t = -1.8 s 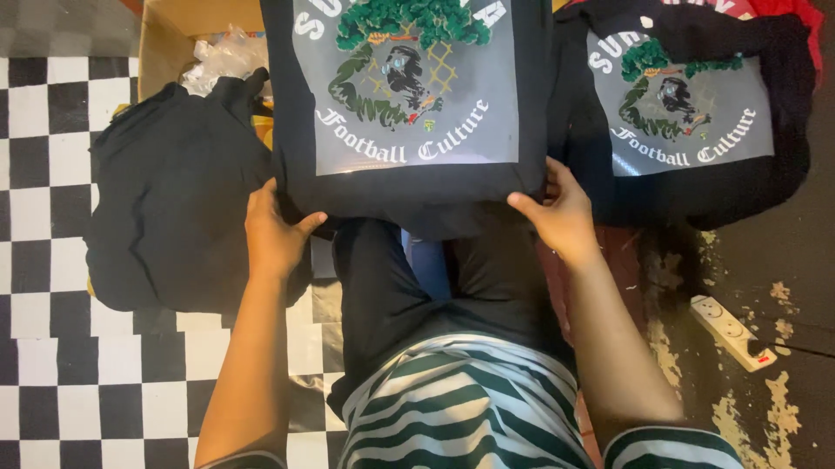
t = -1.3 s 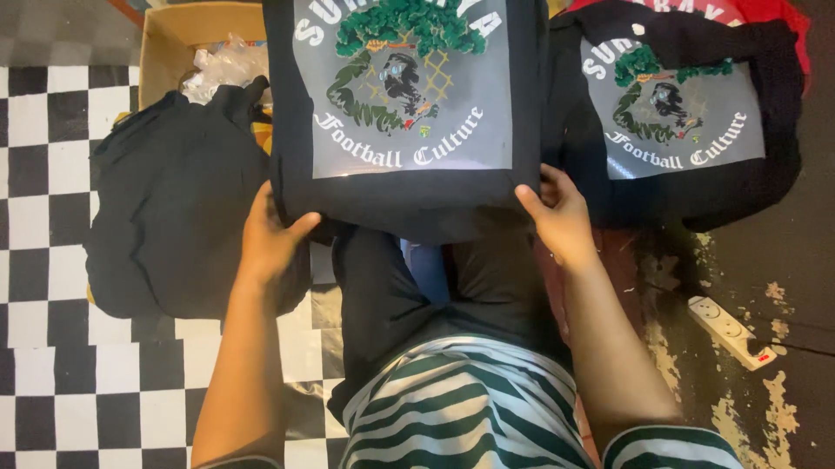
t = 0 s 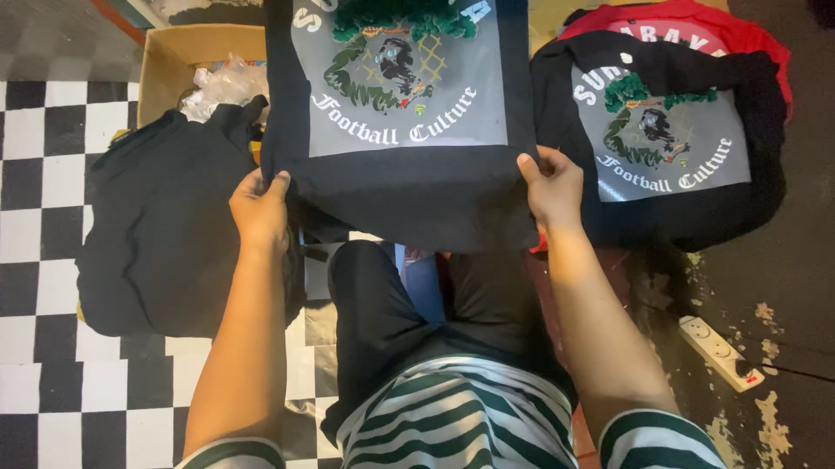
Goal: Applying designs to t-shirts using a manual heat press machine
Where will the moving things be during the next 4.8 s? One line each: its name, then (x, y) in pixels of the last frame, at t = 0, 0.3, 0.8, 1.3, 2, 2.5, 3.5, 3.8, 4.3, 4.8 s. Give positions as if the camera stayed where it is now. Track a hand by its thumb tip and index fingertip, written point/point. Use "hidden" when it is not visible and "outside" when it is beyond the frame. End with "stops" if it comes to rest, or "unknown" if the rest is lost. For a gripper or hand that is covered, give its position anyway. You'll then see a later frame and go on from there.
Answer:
left hand: (288, 170)/(281, 164) (290, 171)/(281, 164) (283, 181)/(258, 173) (370, 189)/(354, 146) (350, 202)/(331, 149) (372, 129)/(359, 62) outside unknown
right hand: (521, 154)/(528, 148) (521, 160)/(528, 150) (517, 163)/(539, 145) (451, 189)/(464, 140) (484, 188)/(495, 146) (379, 123)/(391, 69) outside unknown

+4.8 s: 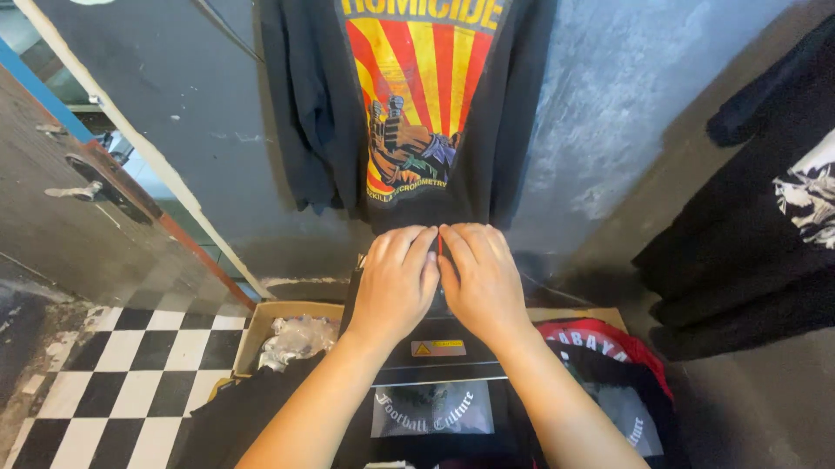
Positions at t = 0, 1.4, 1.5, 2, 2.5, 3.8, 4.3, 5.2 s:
heat press upper platen with lever handle: (437, 319) (423, 353) (423, 354) (425, 348) stops
left hand: (431, 255)/(435, 231) (419, 433)/(422, 438) (419, 433)/(422, 438) (418, 427)/(425, 432) (426, 446)/(423, 434) stops
right hand: (441, 257)/(441, 229) (436, 444)/(438, 435) (435, 443)/(436, 432) (440, 428)/(435, 428) (438, 446)/(437, 435) stops

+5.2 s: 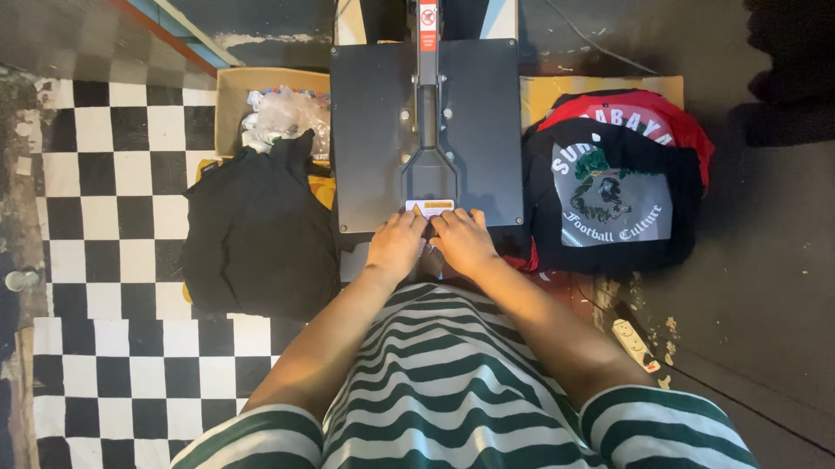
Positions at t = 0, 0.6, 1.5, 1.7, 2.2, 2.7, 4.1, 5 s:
heat press upper platen with lever handle: (428, 137) (429, 136) (428, 138) (428, 138) (432, 132) (436, 108) (428, 67) (428, 67)
left hand: (421, 242)/(421, 225) (423, 240)/(423, 224) (422, 235)/(422, 227) (420, 240)/(421, 226) (430, 239)/(429, 214) (429, 39)/outside (374, 129)/(321, 37) (385, 215)/(380, 197)
right hand: (433, 241)/(437, 226) (432, 242)/(436, 226) (433, 243)/(434, 222) (432, 243)/(435, 224) (438, 240)/(440, 210) (477, 42)/outside (505, 116)/(540, 31) (457, 216)/(452, 203)

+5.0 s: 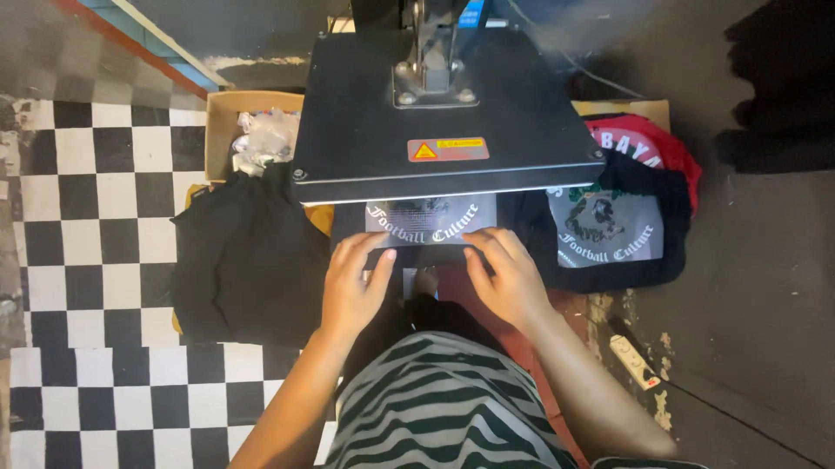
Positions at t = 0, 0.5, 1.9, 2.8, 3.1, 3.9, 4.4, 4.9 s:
black t-shirt with Surabaya design transfer: (423, 221) (424, 215) (427, 232) (425, 244) (428, 252) stops
left hand: (393, 253)/(388, 234) (355, 231)/(347, 215) (353, 295)/(340, 293) (358, 310)/(337, 302) (416, 269)/(418, 249) (426, 264)/(420, 237) (423, 263)/(413, 237) (417, 263)/(408, 236)
right hand: (466, 252)/(461, 240) (492, 226)/(495, 211) (501, 283)/(509, 277) (501, 296)/(514, 284) (441, 273)/(446, 249) (456, 272)/(463, 245) (455, 271)/(462, 244) (432, 267)/(430, 242)

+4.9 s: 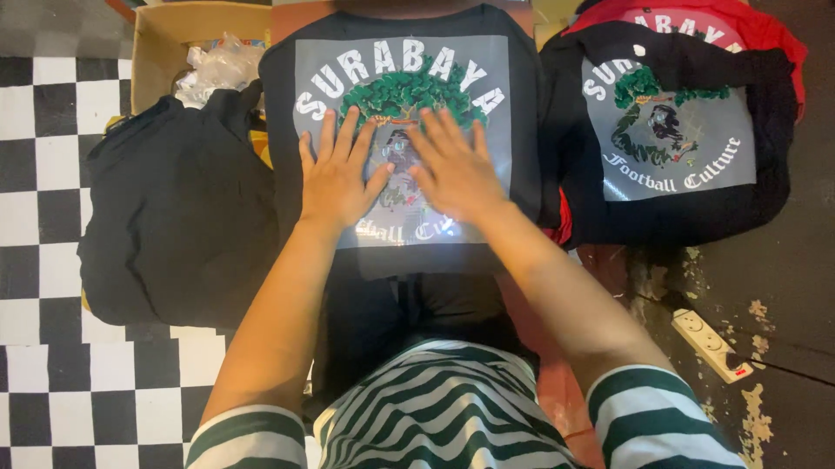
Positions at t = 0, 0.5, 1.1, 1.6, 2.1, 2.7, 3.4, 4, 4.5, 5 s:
left hand: (389, 167)/(373, 121) (390, 164)/(374, 133) (300, 246)/(279, 224) (301, 250)/(287, 248) (297, 247)/(285, 248) (302, 246)/(284, 244) (294, 265)/(280, 256) (302, 235)/(289, 229) stops
right hand: (411, 167)/(408, 130) (468, 191)/(469, 167) (518, 234)/(531, 215) (513, 231)/(526, 219) (514, 233)/(524, 220) (514, 231)/(527, 220) (524, 252)/(538, 234) (530, 215)/(541, 199) stops

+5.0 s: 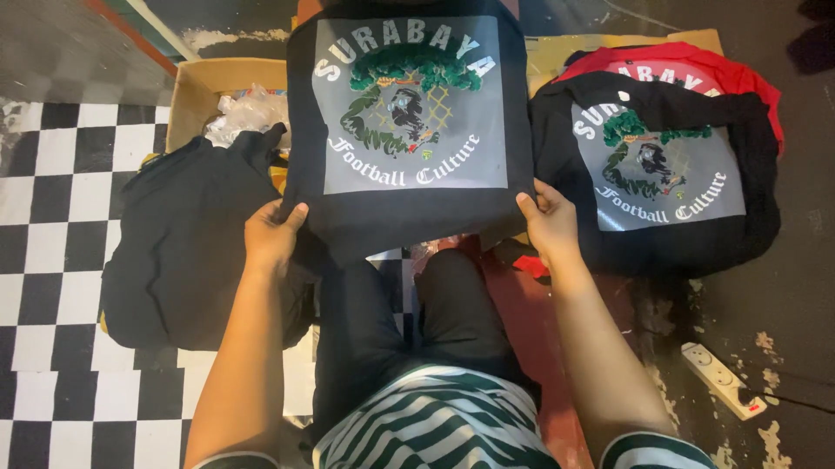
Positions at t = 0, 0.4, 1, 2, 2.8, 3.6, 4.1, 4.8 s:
heat press upper platen with lever handle: hidden hidden hidden outside outside outside (421, 31) (418, 116)
left hand: (308, 204)/(299, 201) (326, 222)/(306, 197) (334, 217)/(307, 193) (375, 189)/(358, 168) unknown
right hand: (523, 196)/(534, 183) (507, 213)/(520, 188) (504, 217)/(521, 186) (466, 185)/(478, 160) unknown

